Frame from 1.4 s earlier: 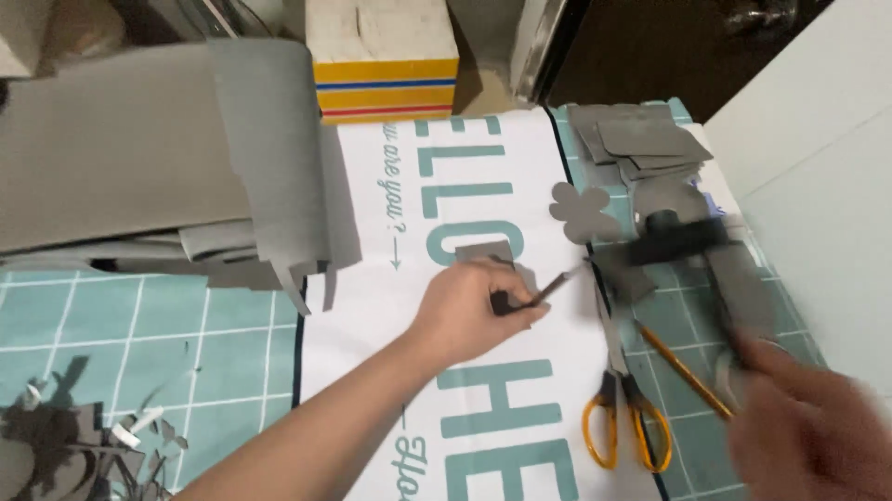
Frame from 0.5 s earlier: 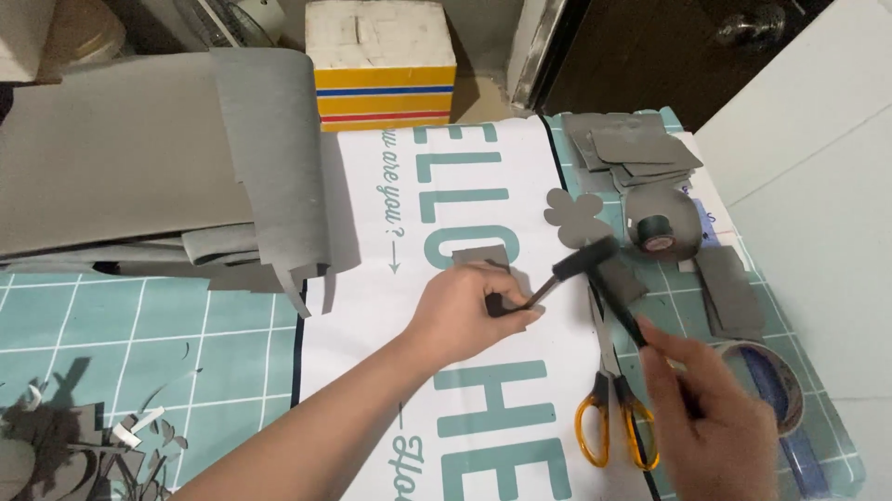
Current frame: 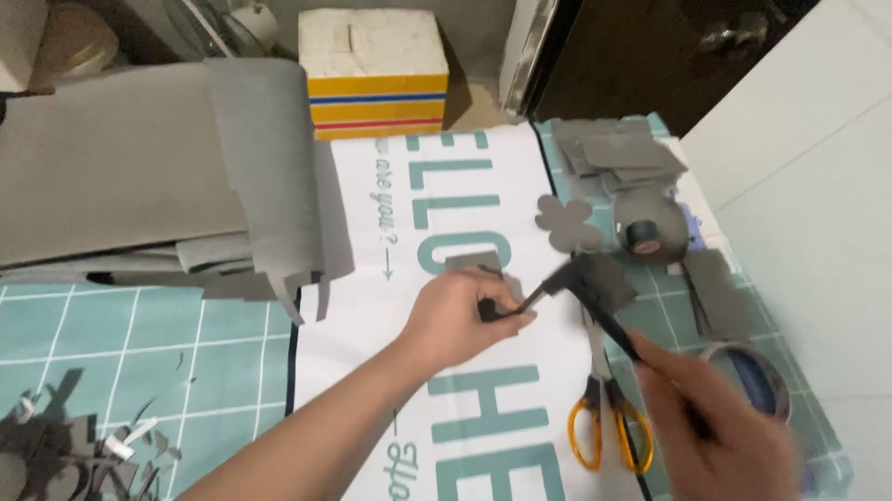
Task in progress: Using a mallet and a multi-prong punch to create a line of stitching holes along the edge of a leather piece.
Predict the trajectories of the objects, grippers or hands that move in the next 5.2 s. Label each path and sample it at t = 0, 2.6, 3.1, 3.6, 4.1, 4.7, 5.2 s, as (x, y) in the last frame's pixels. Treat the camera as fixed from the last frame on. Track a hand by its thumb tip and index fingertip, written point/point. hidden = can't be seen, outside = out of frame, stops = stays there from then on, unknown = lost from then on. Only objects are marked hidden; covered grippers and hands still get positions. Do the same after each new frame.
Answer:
black mallet: (610, 324) (612, 329) (611, 322) (577, 210) (552, 233) (611, 204) (621, 202)
metal multi-prong punch: (534, 296) (532, 300) (533, 302) (535, 303) (550, 309) (592, 275) (600, 269)
gray leather piece with scalloped edge: (478, 276) (476, 280) (477, 282) (479, 289) (484, 305) stops
left hand: (534, 319)/(516, 324) (532, 323)/(514, 326) (532, 325)/(520, 326) (518, 333)/(516, 310) (500, 322)/(515, 295) (498, 319)/(520, 297) (495, 305)/(472, 252)
right hand: (678, 365)/(660, 355) (682, 378)/(671, 363) (655, 367)/(643, 343) (531, 289)/(568, 286) (527, 309)/(544, 308) (573, 272)/(600, 272) (583, 267)/(601, 266)

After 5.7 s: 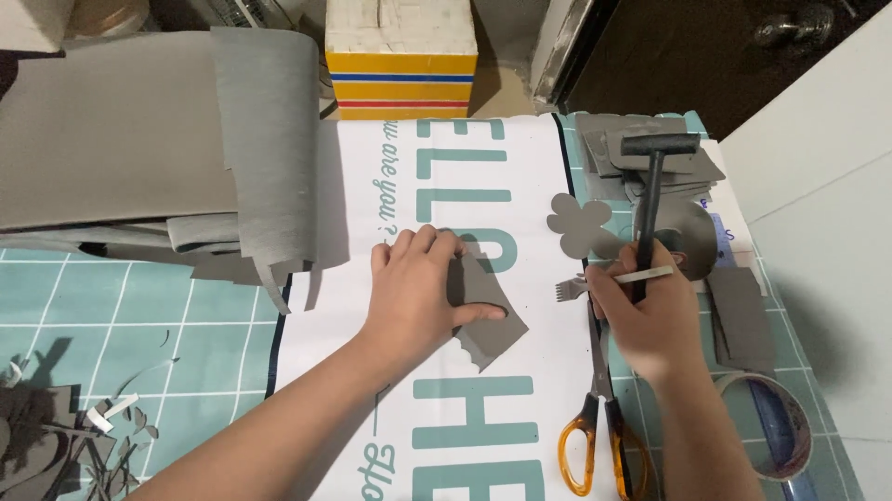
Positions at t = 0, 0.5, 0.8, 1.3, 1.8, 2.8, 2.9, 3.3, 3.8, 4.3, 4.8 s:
black mallet: (651, 202) (639, 209) (622, 213) (596, 218) (590, 222) (586, 222) (593, 222) (582, 234) (557, 241) (550, 241) (586, 229)
metal multi-prong punch: (616, 280) (613, 284) (601, 287) (583, 290) (579, 294) (584, 304) (588, 302) (583, 315) (571, 323) stops
gray leather piece with scalloped edge: (482, 313) (488, 331) (496, 338) (490, 345) (491, 350) (488, 346) (487, 349) (487, 350) (483, 360) stops
left hand: (498, 320)/(463, 259) (497, 331)/(481, 269) (498, 327)/(496, 304) (498, 331)/(498, 308) (510, 330)/(510, 310) (506, 332)/(508, 324) (505, 331)/(514, 328) (505, 328)/(502, 328) (503, 343)/(506, 342) stops
right hand: (601, 272)/(620, 274) (599, 280)/(617, 280) (584, 285)/(595, 287) (561, 284)/(573, 291) (560, 289)/(590, 296) (562, 299)/(594, 304) (564, 298)/(598, 304) (560, 313)/(594, 314) (552, 327)/(580, 321) (548, 326)/(576, 318) (547, 333)/(595, 304)

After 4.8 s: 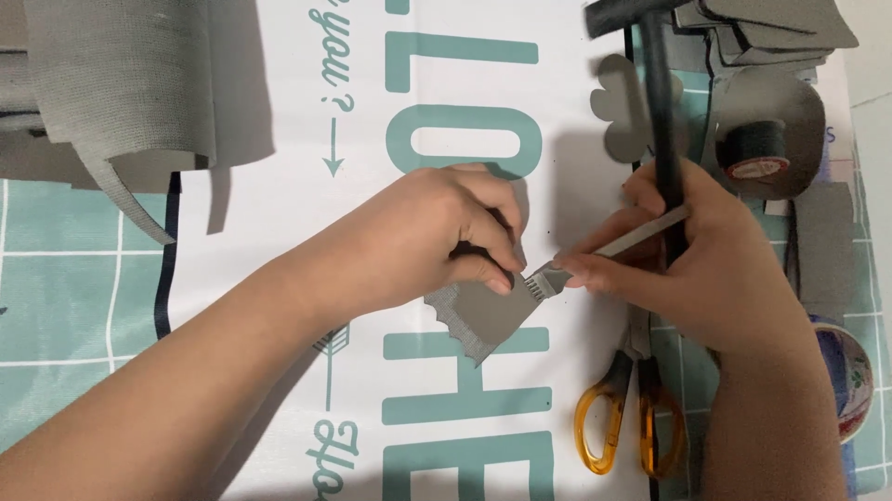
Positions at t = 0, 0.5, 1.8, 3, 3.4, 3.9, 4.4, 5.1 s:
black mallet: (662, 111) (671, 111) (659, 114) (650, 115) (645, 112) (648, 115) (641, 114) (586, 122)
metal multi-prong punch: (609, 249) (611, 249) (607, 248) (602, 241) (600, 238) (603, 245) (603, 247) (586, 270)
right hand: (574, 270)/(652, 232) (573, 266)/(654, 228) (571, 269)/(649, 228) (568, 257)/(637, 219) (569, 248)/(634, 217) (568, 259)/(634, 225) (565, 263)/(633, 230) (546, 287)/(591, 258)

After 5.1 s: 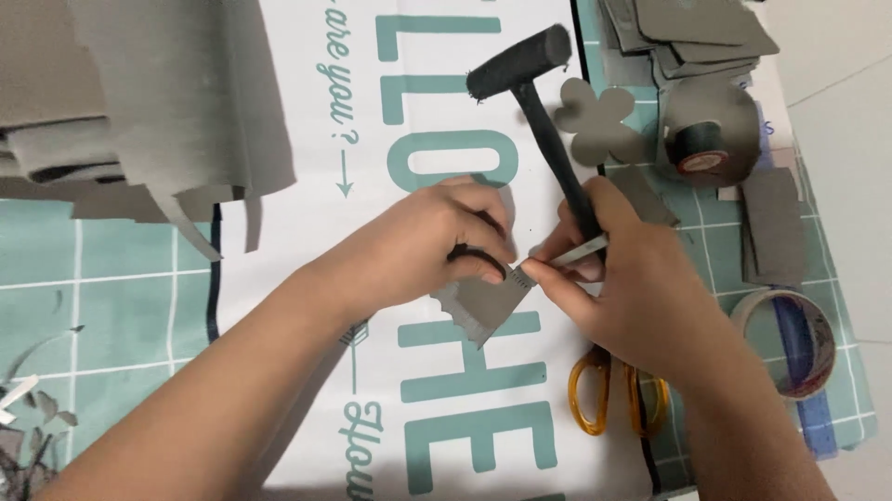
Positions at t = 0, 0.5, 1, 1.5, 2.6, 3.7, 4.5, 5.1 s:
black mallet: (548, 139) (561, 132) (569, 133) (884, 266) (726, 285) (834, 260) outside (652, 286)
metal multi-prong punch: (562, 259) (550, 262) (546, 255) (546, 258) (549, 254) (545, 248) (546, 247) (546, 259)
left hand: (503, 281)/(515, 271) (531, 286)/(538, 253) (528, 303)/(547, 249) (525, 286)/(520, 285) (527, 286)/(528, 280) (524, 286)/(532, 277) (526, 286)/(529, 270) (536, 298)/(534, 281)
right hand: (530, 277)/(565, 249) (518, 272)/(569, 238) (522, 283)/(577, 240) (869, 328)/(762, 347) (770, 368)/(768, 297) (760, 369)/(748, 315) (874, 364)/(822, 388) (696, 365)/(682, 307)

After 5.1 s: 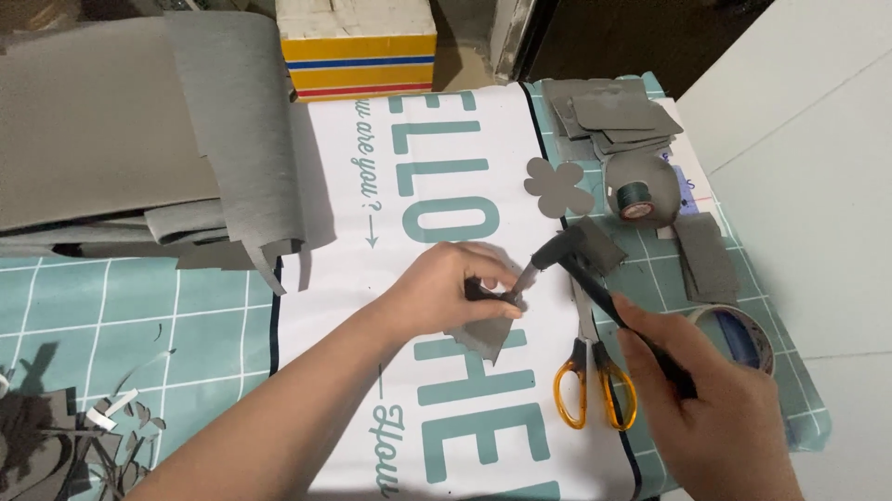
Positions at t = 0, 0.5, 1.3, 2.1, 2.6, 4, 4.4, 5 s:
black mallet: (596, 292) (721, 278) (599, 293) (593, 298) (574, 303) (833, 324) (817, 294) (598, 320)
right hand: (633, 345)/(620, 306) (694, 339)/(697, 308) (655, 342)/(651, 312) (646, 357)/(637, 320) (629, 344)/(615, 308) (745, 338)/(752, 390) (806, 328)/(826, 413) (636, 365)/(630, 332)

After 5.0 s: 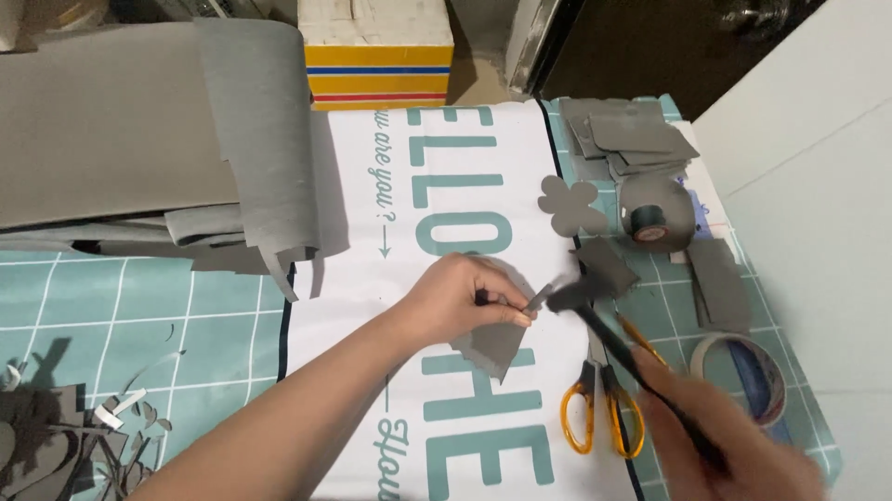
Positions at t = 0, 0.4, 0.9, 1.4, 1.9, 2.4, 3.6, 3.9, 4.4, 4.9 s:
black mallet: (613, 344) (658, 258) (609, 231) (663, 249) (713, 256) (690, 254) (669, 248) stops
metal multi-prong punch: (537, 301) (539, 301) (542, 308) (574, 299) (596, 295) (584, 295) (577, 294) (575, 298) stops
gray leather piece with scalloped edge: (491, 341) (493, 343) (492, 346) (492, 346) (498, 360) (498, 361) (489, 353) stops
left hand: (533, 327)/(535, 314) (531, 328)/(532, 314) (515, 346)/(543, 301) (519, 348)/(543, 286) (532, 344)/(504, 318) (517, 339)/(502, 322) stops
right hand: (651, 391)/(645, 358) (569, 330)/(621, 339) (534, 310)/(588, 315) (565, 301)/(613, 301) (591, 296)/(649, 297) (581, 291)/(635, 290) (574, 295)/(616, 288) (565, 303)/(617, 293) (553, 306)/(603, 298) (547, 306)/(595, 289)

